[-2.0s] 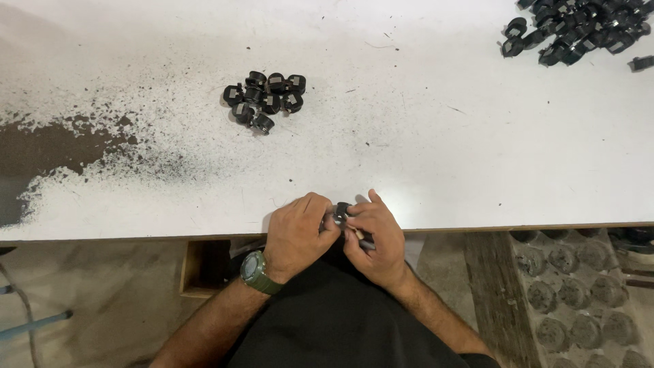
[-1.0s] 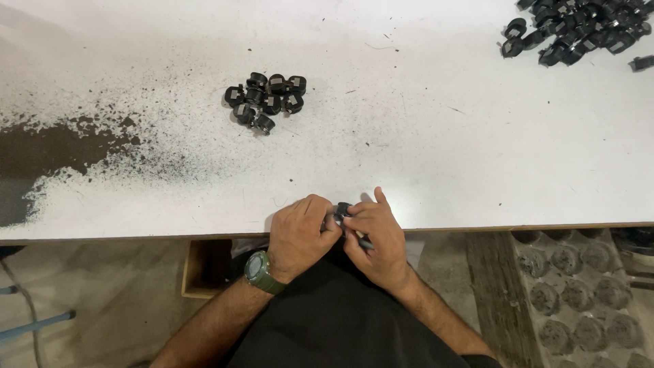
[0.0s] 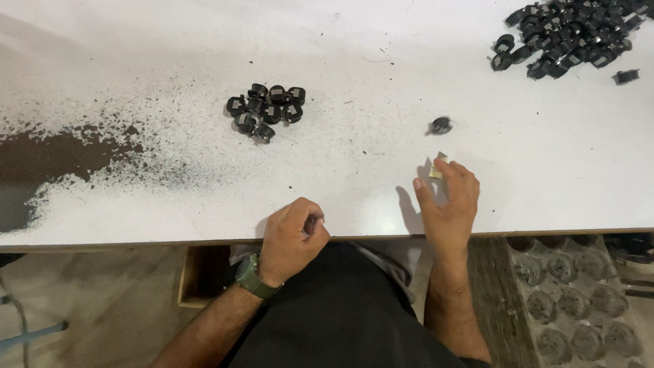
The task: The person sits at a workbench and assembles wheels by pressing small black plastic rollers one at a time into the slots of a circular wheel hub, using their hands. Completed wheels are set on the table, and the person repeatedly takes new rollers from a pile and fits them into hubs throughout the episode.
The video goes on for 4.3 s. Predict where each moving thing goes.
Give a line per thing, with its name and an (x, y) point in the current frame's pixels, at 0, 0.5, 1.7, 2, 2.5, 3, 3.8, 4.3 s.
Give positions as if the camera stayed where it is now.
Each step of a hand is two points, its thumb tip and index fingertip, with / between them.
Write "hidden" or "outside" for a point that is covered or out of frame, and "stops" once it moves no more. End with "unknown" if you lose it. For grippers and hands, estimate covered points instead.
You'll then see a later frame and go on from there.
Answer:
small blade knife with taped handle: (437, 171) (425, 180) (360, 205) (367, 216) (363, 244) (363, 243) (360, 250) (362, 245)
small black plastic roller: (264, 133) (266, 135) (346, 218) stops
left hand: (318, 220)/(317, 218) (268, 162)/(258, 126) (332, 233)/(332, 222) (340, 235)/(334, 221) (336, 229)/(333, 221) stops
right hand: (418, 184)/(434, 166) (415, 184)/(419, 176) (342, 228)/(353, 211) (360, 228)/(362, 224) (351, 238)/(358, 233) (353, 237)/(355, 233) (349, 241)/(352, 239) (350, 234)/(354, 232)

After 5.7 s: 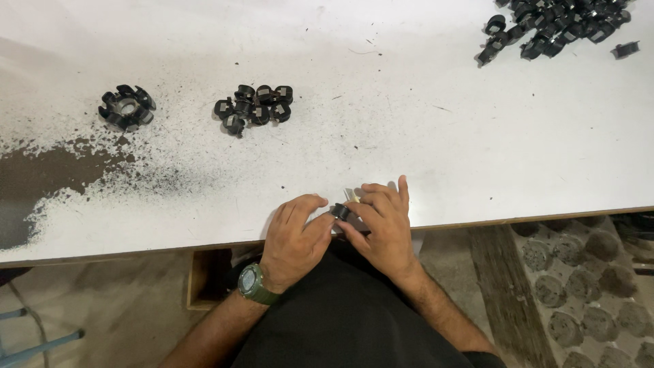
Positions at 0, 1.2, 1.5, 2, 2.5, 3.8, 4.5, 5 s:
small blade knife with taped handle: (355, 196) (357, 194) (356, 235) (357, 237) (357, 234) (378, 16) (386, 30) (391, 40)
small black plastic roller: (340, 212) (340, 210) (337, 211) (339, 212) (339, 210) outside outside outside
bunch of black plastic rollers: (253, 107) (253, 107) (253, 107) (253, 107) (253, 107) (253, 107) (253, 107) (279, 104)
left hand: (328, 225)/(328, 217) (325, 219)/(320, 215) (326, 219)/(321, 217) (328, 220)/(321, 218) (326, 220)/(322, 215) (214, 204)/(203, 189) (233, 219)/(225, 207) (306, 124)/(299, 78)
right hand: (340, 224)/(346, 206) (346, 221)/(352, 202) (343, 228)/(345, 221) (345, 228)/(346, 223) (345, 228)/(344, 222) (354, 64)/(360, 9) outside (370, 64)/(381, 32)

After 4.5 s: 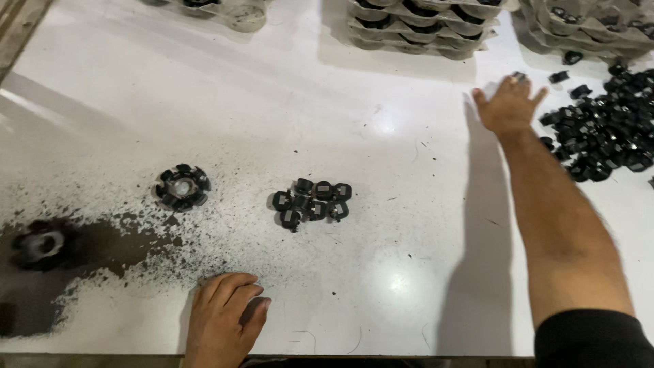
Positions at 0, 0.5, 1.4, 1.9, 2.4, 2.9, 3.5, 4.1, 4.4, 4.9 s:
small blade knife with taped handle: (445, 141) (446, 147) (293, 357) (433, 293) (401, 297) (395, 282) (405, 319) (405, 328) stops
small black plastic roller: (518, 79) (576, 75) (576, 75) hidden hidden hidden hidden hidden hidden hidden
bunch of black plastic rollers: (311, 202) (332, 196) (354, 150) stops
black spoked hub with metal center: (183, 187) (183, 187) (260, 226) (376, 317) (391, 322) stops
left hand: (264, 305)/(257, 290) (354, 217)/(352, 169) (266, 263)/(268, 196) (392, 348)/(359, 286) (384, 313)/(376, 297) (386, 320)/(375, 305) (379, 318)/(377, 306) (378, 317)/(377, 307) (381, 322)/(379, 312) (377, 312)/(374, 307)
right hand: (463, 74)/(510, 51) (423, 166)/(436, 137) outside/(288, 360) (425, 313)/(426, 304) (390, 323)/(398, 304) (394, 311)/(391, 289) (398, 326)/(409, 310) (392, 323)/(396, 314) stops

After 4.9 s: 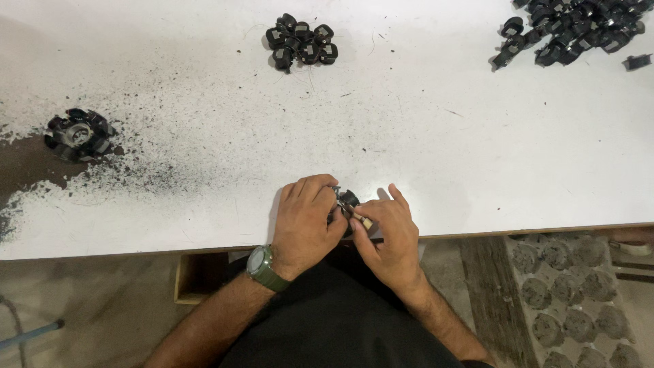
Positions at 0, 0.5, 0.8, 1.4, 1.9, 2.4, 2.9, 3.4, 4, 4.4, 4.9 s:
left hand: (337, 211)/(333, 206) (335, 210)/(331, 206) (331, 204)/(326, 203) (331, 206)/(324, 196) (300, 202)/(305, 179) (303, 224)/(313, 213) (322, 214)/(320, 188) (329, 214)/(332, 204) (328, 210)/(327, 198) (330, 217)/(329, 208) (326, 219)/(327, 208)
right hand: (354, 220)/(357, 210) (352, 217)/(351, 209) (351, 216)/(351, 205) (355, 209)/(356, 196) (353, 210)/(355, 197) (355, 209)/(357, 197) (355, 208)/(357, 196) (354, 210)/(353, 196) (350, 219)/(350, 209) stops

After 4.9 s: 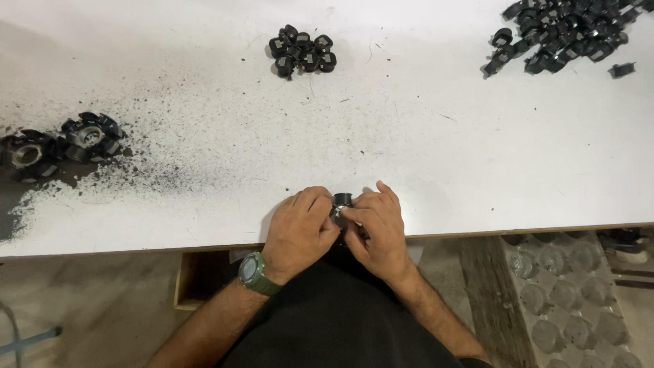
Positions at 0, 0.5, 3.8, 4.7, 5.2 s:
small blade knife with taped handle: (359, 225) (452, 164) hidden (408, 192) (408, 190)
black spoked hub with metal center: (340, 215) (436, 161) (461, 134) stops
black spoked hub with metal center: (91, 137) (91, 137) hidden (89, 136) (164, 133)
left hand: (326, 219)/(327, 208) (225, 206)/(220, 202) unknown
right hand: (347, 222)/(346, 212) (443, 164)/(449, 154) (410, 234)/(404, 213) (400, 203)/(405, 186) (400, 201)/(404, 190)

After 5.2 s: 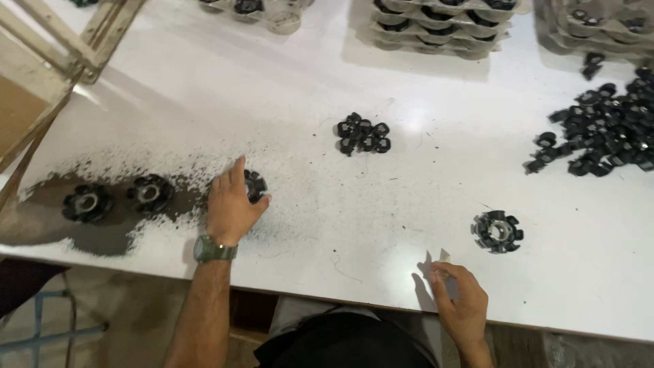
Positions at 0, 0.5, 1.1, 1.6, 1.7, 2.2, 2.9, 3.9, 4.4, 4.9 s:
small blade knife with taped handle: (442, 265) (437, 269) (388, 275) (389, 282) (389, 283) (389, 281) (392, 282) (390, 273) (391, 273) (389, 282)
black spoked hub with metal center: (246, 188) (365, 262) (366, 266) stops
left hand: (273, 199)/(243, 155) (389, 286)/(366, 242) (366, 269)/(366, 253) (367, 270)/(368, 261) (367, 270)/(368, 262) (370, 275)/(369, 268) (369, 270)/(365, 265) (364, 263)/(365, 246) stops
right hand: (434, 274)/(439, 264) (435, 274)/(443, 265) (382, 275)/(390, 266) (383, 282)/(390, 272) (382, 282)/(388, 272) (381, 278)/(385, 269) (384, 281)/(388, 271) (382, 270)/(387, 263) (381, 271)/(387, 263) (380, 279)/(385, 269)

